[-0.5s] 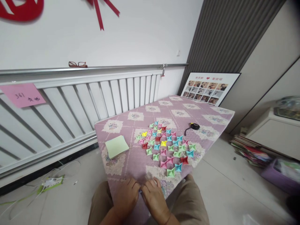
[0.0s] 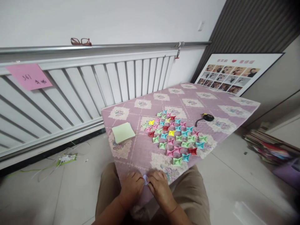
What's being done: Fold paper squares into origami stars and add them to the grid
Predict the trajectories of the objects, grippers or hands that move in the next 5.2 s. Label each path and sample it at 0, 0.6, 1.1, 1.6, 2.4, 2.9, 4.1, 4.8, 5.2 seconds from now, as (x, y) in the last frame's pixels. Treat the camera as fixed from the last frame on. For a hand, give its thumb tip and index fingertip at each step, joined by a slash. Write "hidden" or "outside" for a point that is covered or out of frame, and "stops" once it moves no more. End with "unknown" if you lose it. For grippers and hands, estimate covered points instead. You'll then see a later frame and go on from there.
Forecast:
left hand: (142, 182)/(143, 183) (141, 181)/(142, 183) (141, 179)/(141, 182) (141, 178)/(140, 179) (142, 175)/(140, 175) (142, 175)/(140, 174) (143, 186)/(146, 178) (139, 185)/(142, 178) (134, 181)/(141, 178)
right hand: (149, 182)/(147, 182) (149, 184)/(145, 181) (149, 181)/(147, 181) (149, 179)/(149, 182) (150, 177)/(150, 182) (150, 177)/(150, 181) (149, 188)/(146, 179) (152, 190)/(146, 179) (152, 182)/(149, 176)

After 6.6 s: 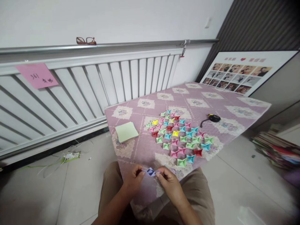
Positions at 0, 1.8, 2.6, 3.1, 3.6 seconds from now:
lavender origami star: (150, 172) (150, 130) (158, 116) stops
left hand: (143, 172)/(144, 173) (143, 132)/(144, 132) (155, 117)/(153, 116) (156, 119)/(155, 118) (156, 119)/(155, 118)
right hand: (156, 172)/(155, 176) (160, 163)/(156, 161) unknown

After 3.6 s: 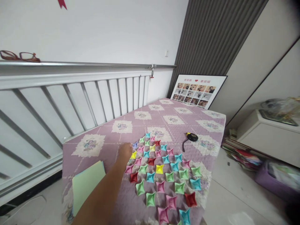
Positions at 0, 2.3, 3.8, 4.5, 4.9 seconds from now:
right hand: (170, 192)/(168, 187) outside outside stops

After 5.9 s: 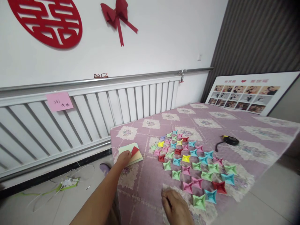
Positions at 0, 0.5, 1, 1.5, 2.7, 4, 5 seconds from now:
right hand: (164, 197)/(163, 198) (163, 196)/(163, 199) (164, 196)/(163, 199) (164, 196)/(163, 199) (163, 196)/(163, 199) (150, 169)/(149, 173) (140, 155)/(142, 154)

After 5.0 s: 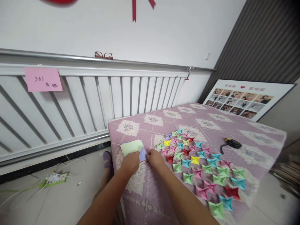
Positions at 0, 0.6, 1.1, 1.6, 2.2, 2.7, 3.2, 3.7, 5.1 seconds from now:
red paper square: (143, 160) (143, 160) (143, 158) (143, 153) (143, 153) (143, 154) (155, 177) (172, 218) outside
left hand: (137, 158)/(138, 157) (137, 158)/(137, 157) (141, 161)/(138, 158) (141, 161)/(138, 157) (141, 161)/(138, 157) (140, 161)/(138, 158) (140, 162)/(140, 159) outside outside
right hand: (146, 155)/(148, 153) (144, 153)/(145, 152) (143, 152)/(143, 153) (144, 153)/(144, 154) (145, 154)/(145, 155) (147, 154)/(147, 157) (163, 179)/(167, 188) outside outside

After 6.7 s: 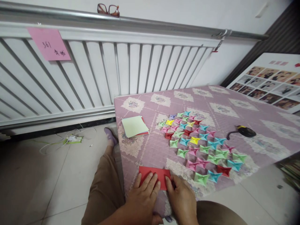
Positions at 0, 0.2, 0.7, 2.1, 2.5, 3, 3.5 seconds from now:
red paper square: (155, 176) (155, 177) (155, 176) (157, 179) (156, 178) (156, 180) (160, 179)
left hand: (163, 220)/(161, 182) (163, 221)/(161, 181) (163, 220)/(161, 181) (147, 204)/(157, 188) (134, 193)/(144, 188) (128, 199)/(140, 187) (130, 199)/(141, 187)
right hand: (167, 177)/(168, 179) (167, 177)/(168, 180) (168, 176)/(168, 180) (155, 205)/(155, 188) (150, 207)/(153, 189) (174, 205)/(173, 191) (134, 200)/(136, 173)

